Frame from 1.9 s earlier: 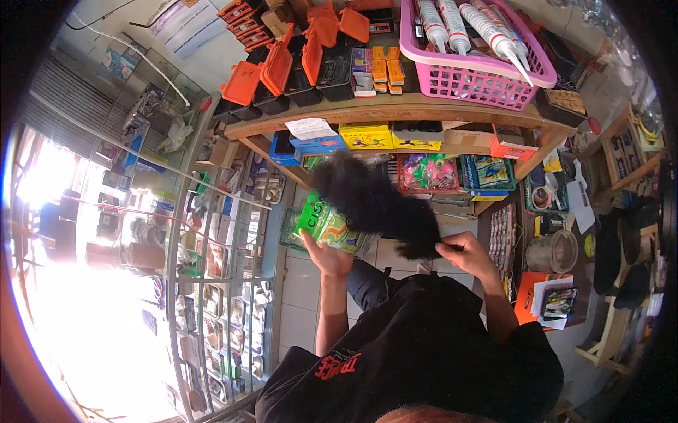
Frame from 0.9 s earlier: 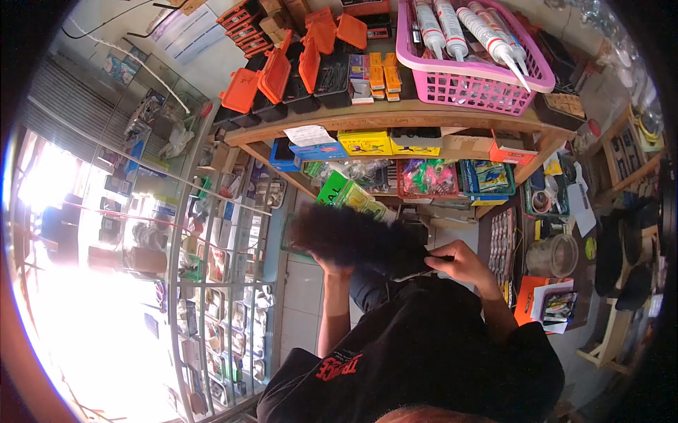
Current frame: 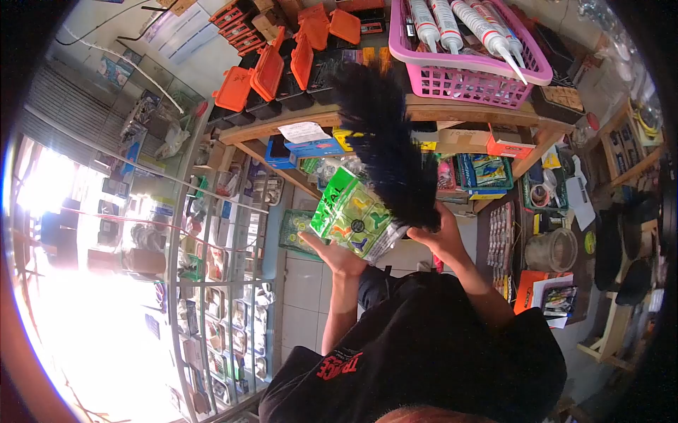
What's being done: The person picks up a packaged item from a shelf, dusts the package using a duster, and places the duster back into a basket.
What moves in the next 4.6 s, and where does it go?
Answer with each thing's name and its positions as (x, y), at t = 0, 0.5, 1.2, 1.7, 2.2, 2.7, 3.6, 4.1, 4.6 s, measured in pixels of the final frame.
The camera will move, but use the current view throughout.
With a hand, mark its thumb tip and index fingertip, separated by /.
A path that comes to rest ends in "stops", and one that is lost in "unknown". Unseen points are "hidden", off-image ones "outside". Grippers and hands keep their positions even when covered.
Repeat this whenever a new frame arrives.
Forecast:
black feather duster with pink handle: (400, 164) (385, 150) (381, 206) (378, 259) (383, 257) (374, 256) (360, 239) (363, 233) (376, 226)
green CISAL plastic packet: (355, 217) (358, 211) (325, 219) (319, 214) (315, 220) (313, 221) (325, 212) (323, 217) (328, 233)
left hand: (300, 234)/(339, 200) (336, 223)/(368, 203) (300, 224)/(317, 205) (288, 226)/(308, 204) (281, 232)/(299, 209) (280, 235)/(300, 211) (293, 239)/(305, 213) (291, 236)/(309, 209) (295, 230)/(318, 207)
right hand: (408, 231)/(414, 203) (393, 220)/(401, 204) (417, 245)/(417, 243) (428, 269)/(432, 270) (431, 273)/(437, 274) (423, 275)/(427, 274) (409, 268)/(414, 271) (412, 257)/(416, 262) (426, 243)/(429, 246)

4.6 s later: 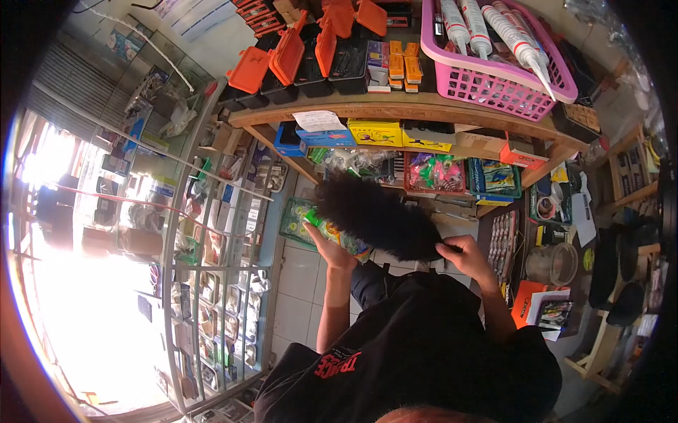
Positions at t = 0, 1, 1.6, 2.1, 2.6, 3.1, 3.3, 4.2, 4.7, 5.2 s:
black feather duster with pink handle: (388, 224) (395, 226) (397, 231) (396, 228) (386, 230) (371, 237) (369, 231) (399, 201) (391, 218) (387, 235)
green CISAL plastic packet: (339, 228) (331, 216) (331, 214) (330, 214) (336, 208) (360, 199) (371, 197) (359, 222) (346, 227) (348, 212)
left hand: (305, 222)/(330, 200) (298, 224)/(324, 200) (298, 224)/(324, 199) (294, 226)/(318, 199) (297, 230)/(317, 203) (314, 222)/(341, 195) (318, 225)/(354, 200) (318, 224)/(345, 202) (310, 222)/(334, 200) (312, 219)/(332, 197)
right hand: (438, 247)/(440, 250) (443, 257)/(444, 259) (445, 261)/(449, 266) (444, 261)/(448, 266) (436, 260)/(439, 263) (423, 261)/(424, 266) (419, 263)/(421, 270) (433, 240)/(438, 253) (438, 248)/(445, 261) (441, 254)/(442, 260)

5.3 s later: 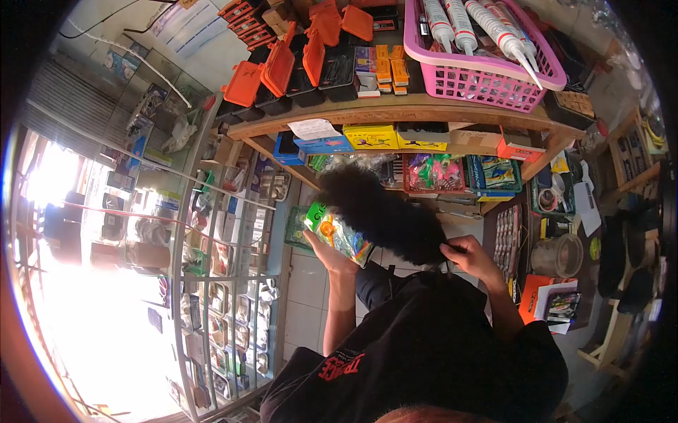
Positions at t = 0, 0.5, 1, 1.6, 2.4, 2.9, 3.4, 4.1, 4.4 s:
black feather duster with pink handle: (392, 221) (385, 237) (393, 240) (400, 190) (417, 161) (403, 233) (413, 244) (412, 243) (412, 253)
green CISAL plastic packet: (341, 231) (333, 220) (339, 216) (349, 220) (367, 210) (339, 210) (355, 223) (359, 226) (360, 227)
left hand: (309, 227)/(328, 204) (312, 228)/(324, 209) (309, 233)/(325, 214) (311, 230)/(334, 205) (353, 232)/(376, 214) (327, 238)/(339, 226) (340, 254)/(347, 237) (329, 235)/(348, 228) (325, 228)/(352, 223)
right hand: (441, 252)/(443, 259) (436, 257)/(442, 266) (443, 256)/(450, 264) (438, 238)/(439, 239) (402, 222)/(407, 214) (454, 229)/(465, 237) (465, 231)/(481, 237) (462, 247)/(472, 250) (460, 251)/(467, 250)

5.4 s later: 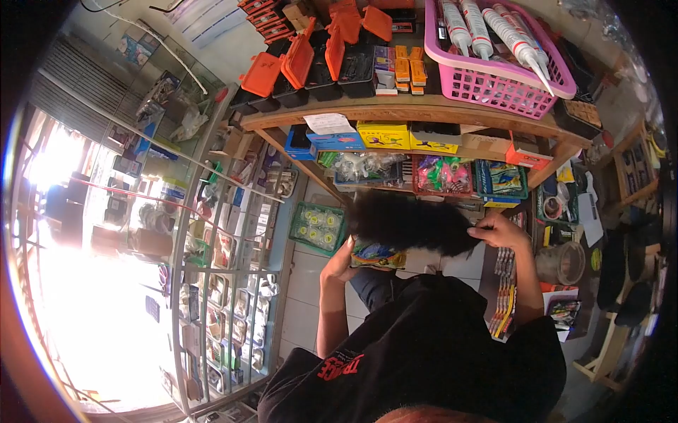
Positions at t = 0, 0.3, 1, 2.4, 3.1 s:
black feather duster with pink handle: (422, 224) (430, 221) (389, 49) (464, 25) (464, 25)
green CISAL plastic packet: (377, 245) (373, 234) (376, 227) (407, 216) (530, 172)
left hand: (345, 234)/(367, 230) (340, 240)/(361, 230) (344, 235)/(365, 224) (393, 225)/(405, 220) (442, 222)/(452, 217)
right hand: (470, 229)/(485, 241) (477, 225)/(492, 238) (409, 90)/(405, 59) (448, 236)/(450, 215) (548, 191)/(542, 186)

